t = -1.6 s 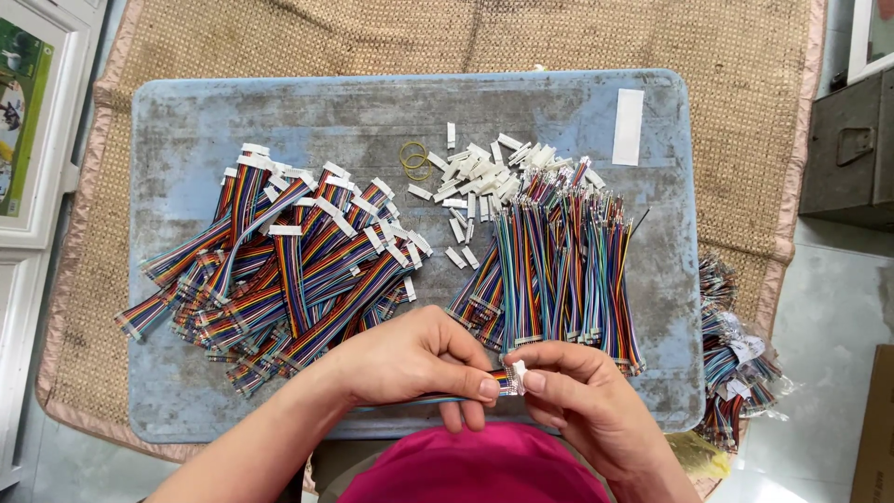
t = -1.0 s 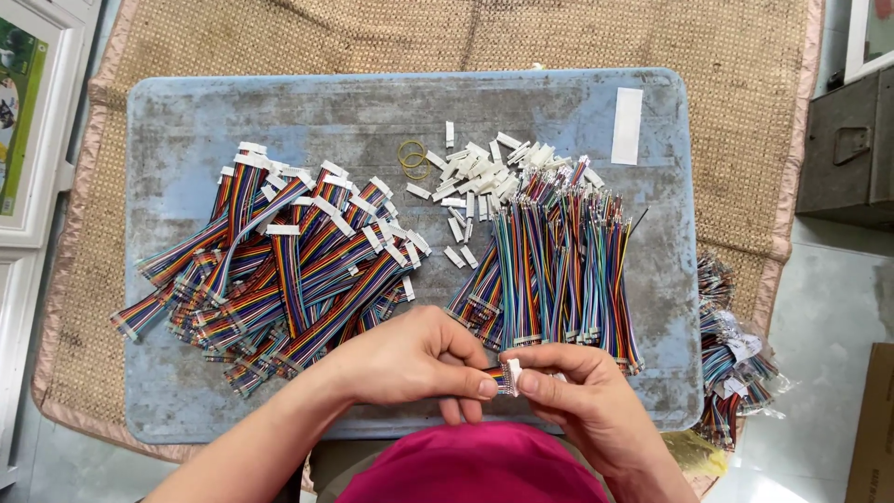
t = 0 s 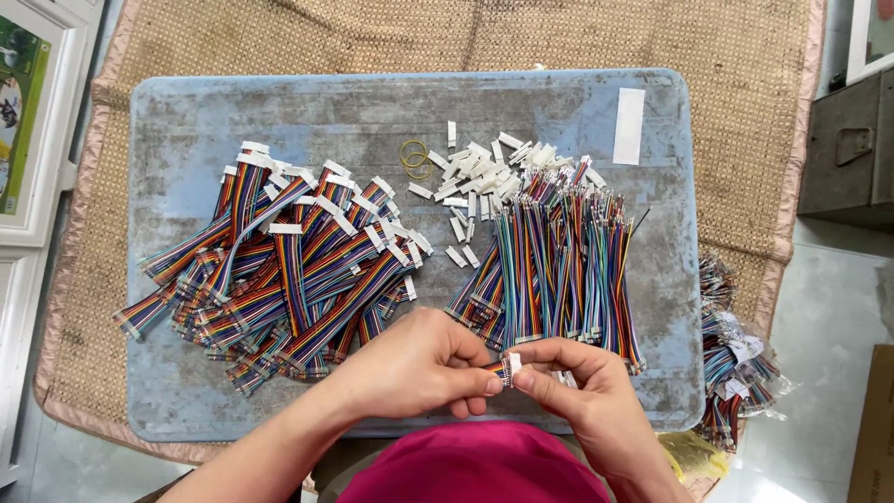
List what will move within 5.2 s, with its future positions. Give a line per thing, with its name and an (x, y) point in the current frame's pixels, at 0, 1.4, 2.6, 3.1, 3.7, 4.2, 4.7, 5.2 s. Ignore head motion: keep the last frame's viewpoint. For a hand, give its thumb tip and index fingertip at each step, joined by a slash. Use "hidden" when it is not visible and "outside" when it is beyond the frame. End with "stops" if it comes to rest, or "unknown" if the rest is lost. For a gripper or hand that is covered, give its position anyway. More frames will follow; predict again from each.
rainbow ribbon cable: (433, 380) (443, 381) (436, 370) (430, 368) (420, 347) (427, 333) (422, 321) (350, 302)
white plastic connector: (515, 367) (523, 370) (513, 357) (507, 350) (503, 346) (515, 337) (507, 331) (405, 235)
left hand: (501, 386)/(486, 405) (500, 367)/(493, 392) (500, 363)/(473, 387) (498, 364)/(473, 390) (489, 350)/(478, 356) (493, 351)/(480, 348) (484, 345)/(471, 335) (434, 301)/(429, 287)
right hand: (517, 379)/(512, 357) (525, 379)/(519, 360) (514, 366)/(513, 349) (508, 359)/(507, 351) (502, 353)/(503, 344) (519, 344)/(517, 333) (532, 335)/(519, 326) (534, 336)/(543, 328)

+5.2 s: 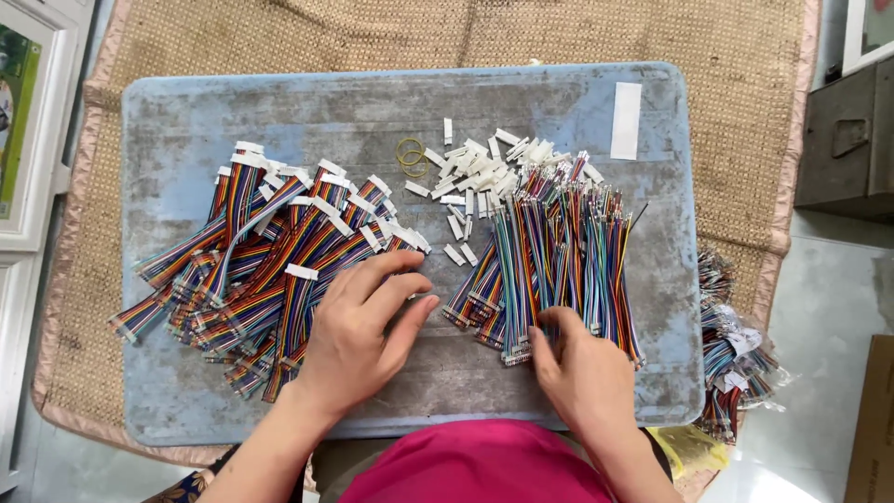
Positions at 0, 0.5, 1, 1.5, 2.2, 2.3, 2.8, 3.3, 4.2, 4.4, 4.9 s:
rainbow ribbon cable: hidden (542, 300) (548, 271) (486, 312) (474, 391) (470, 391) (478, 378) (472, 369) (459, 372) (455, 378) (444, 385)
white plastic connector: hidden hidden hidden hidden hidden hidden hidden hidden (527, 336) (519, 346) (523, 359)
left hand: (431, 300)/(426, 287) (521, 360)/(510, 355) (547, 345)/(571, 341) (478, 233)/(497, 229) (544, 349)/(542, 368) (534, 350)/(540, 364) (527, 343)/(537, 361) (525, 344)/(535, 354) (510, 363)/(526, 366) (512, 374)/(523, 382) (505, 379)/(501, 396)
right hand: (533, 333)/(542, 325) (550, 333)/(549, 356) (533, 369)/(526, 379) (503, 397)/(508, 413) (544, 317)/(523, 315) (551, 318)/(523, 315) (549, 310)/(516, 317) (548, 312)/(523, 319) (531, 359)/(521, 315) (529, 363)/(513, 330) (532, 364)/(516, 350)

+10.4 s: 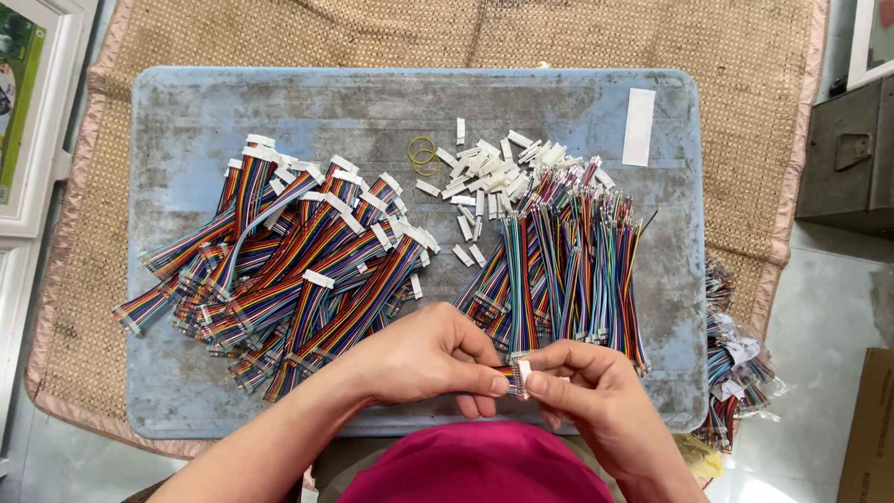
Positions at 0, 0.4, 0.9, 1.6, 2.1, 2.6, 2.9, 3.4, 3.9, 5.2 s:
rainbow ribbon cable: (444, 387) (442, 379) (442, 382) (446, 354) (440, 336) (437, 343) (442, 342) (439, 348) (426, 352) (319, 270)
white plastic connector: (524, 376) (521, 361) (519, 362) (527, 331) (531, 333) (530, 335) (534, 334) (527, 335) (514, 339) (395, 231)
white plastic connector: hidden (564, 375) (565, 372) hidden hidden hidden hidden hidden hidden (560, 401)
left hand: (506, 389)/(499, 399) (513, 374)/(494, 391) (503, 368)/(484, 393) (510, 340)/(478, 360) (503, 348)/(487, 338) (500, 347)/(486, 344) (504, 350)/(490, 348) (506, 350)/(491, 353) (496, 356)/(483, 356) (536, 329)/(505, 340)
right hand: (527, 383)/(519, 371) (521, 369)/(519, 358) (515, 366)/(512, 357) (528, 337)/(525, 333) (532, 337)/(527, 329) (531, 339)/(524, 330) (536, 338)/(529, 330) (531, 339)/(523, 329) (518, 340)/(511, 331) (562, 350)/(533, 365)

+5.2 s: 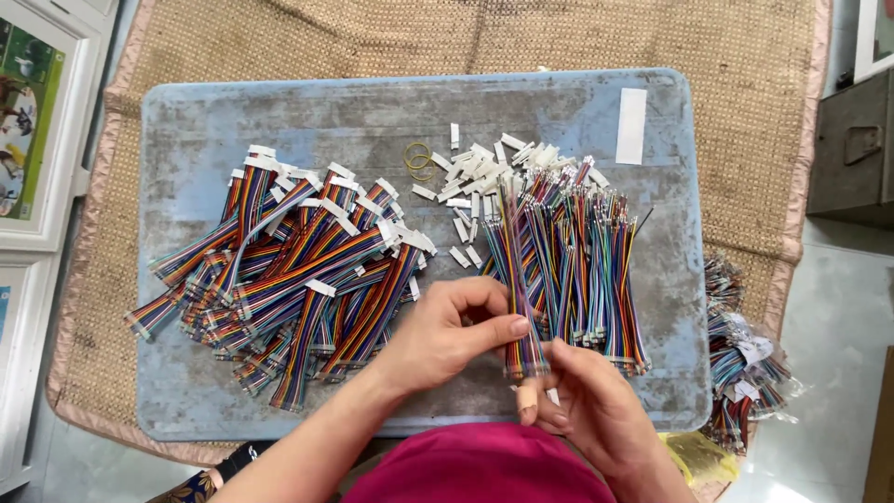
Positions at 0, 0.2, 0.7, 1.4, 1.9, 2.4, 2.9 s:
rainbow ribbon cable: (517, 286) (528, 270) (481, 299) (463, 377) (465, 367) (447, 353) (450, 371)
white plastic connector: (553, 397) hidden hidden hidden hidden (532, 335) (511, 339)
left hand: (526, 325)/(496, 336) (536, 350)/(563, 338) (484, 255)/(503, 259) (526, 338)/(523, 363) (519, 335)/(522, 354) (497, 325)/(514, 326) (504, 366)/(514, 373)
right hand: (556, 346)/(527, 362) (526, 353)/(513, 393) (503, 379)/(486, 388) (526, 318)/(516, 312) (540, 310)/(507, 317) (530, 336)/(529, 282) (513, 341)/(507, 332)

